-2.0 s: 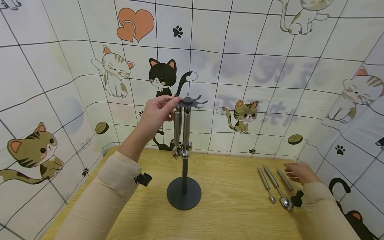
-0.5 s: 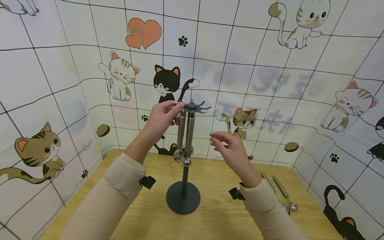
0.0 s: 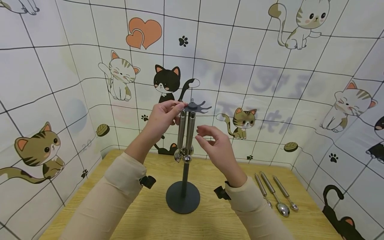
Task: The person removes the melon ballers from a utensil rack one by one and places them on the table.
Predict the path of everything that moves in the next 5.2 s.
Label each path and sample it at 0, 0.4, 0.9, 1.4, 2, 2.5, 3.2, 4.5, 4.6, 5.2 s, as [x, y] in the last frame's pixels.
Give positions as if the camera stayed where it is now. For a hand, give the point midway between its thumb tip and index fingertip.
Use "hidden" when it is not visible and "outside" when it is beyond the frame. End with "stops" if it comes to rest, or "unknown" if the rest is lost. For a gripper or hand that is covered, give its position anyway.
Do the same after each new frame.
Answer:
small steel melon baller: [190, 135] [190, 135] [190, 135] [190, 136] [192, 137] [201, 140] [218, 141] [231, 151] [231, 152] [237, 159]
right hand: [198, 132] [190, 134] [188, 133] [189, 132] [192, 134] [200, 136] [217, 137] [232, 146] [232, 147] [238, 153]

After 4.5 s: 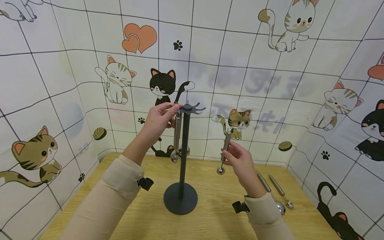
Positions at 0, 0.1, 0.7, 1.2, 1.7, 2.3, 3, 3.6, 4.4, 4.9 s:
small steel melon baller: [226, 151] [227, 151] [232, 158] [237, 166] [242, 171] [244, 181] [246, 186] [246, 186] [246, 182] [246, 182]
right hand: [227, 145] [227, 147] [233, 153] [239, 159] [243, 166] [245, 176] [248, 184] [250, 180] [230, 152] [208, 132]

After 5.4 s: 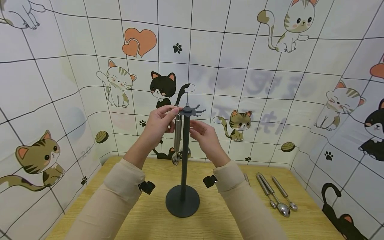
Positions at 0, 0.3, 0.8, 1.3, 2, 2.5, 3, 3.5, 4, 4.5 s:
large steel melon baller: [188, 143] [184, 138] [187, 140] [187, 139] [194, 136] [205, 139] [214, 144] [221, 151] [227, 158] [232, 165]
right hand: [191, 126] [188, 126] [187, 125] [187, 121] [198, 125] [209, 131] [218, 136] [222, 144] [228, 149] [233, 156]

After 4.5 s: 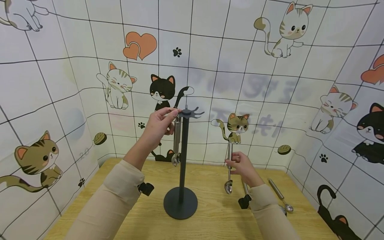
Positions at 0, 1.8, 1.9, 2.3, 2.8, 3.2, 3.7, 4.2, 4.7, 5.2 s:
large steel melon baller: [230, 167] [235, 189] stops
right hand: [231, 158] [237, 181] unknown

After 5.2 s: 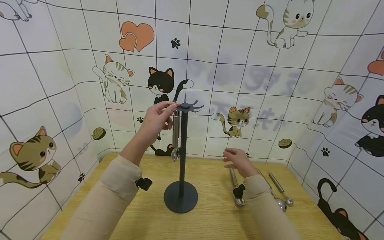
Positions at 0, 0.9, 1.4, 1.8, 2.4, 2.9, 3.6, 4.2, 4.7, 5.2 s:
small oval steel melon baller: [175, 136] [175, 136] [175, 136] [175, 136] [177, 136] [178, 136] [179, 138] [181, 138] [188, 139] [194, 141]
left hand: [180, 106] [181, 105] [181, 106] [181, 105] [183, 106] [182, 106] [182, 106] [171, 104] [170, 100] [177, 99]
right hand: [226, 151] [199, 139] [196, 135] [185, 137] [177, 135] [176, 132] [179, 133] [181, 133] [189, 132] [194, 134]

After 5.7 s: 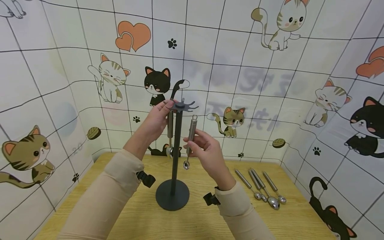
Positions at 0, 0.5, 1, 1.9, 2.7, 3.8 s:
small oval steel melon baller: [190, 142] [193, 143] [193, 143] [199, 144] [207, 148] [213, 158]
right hand: [191, 135] [194, 136] [194, 137] [200, 137] [207, 141] [213, 151]

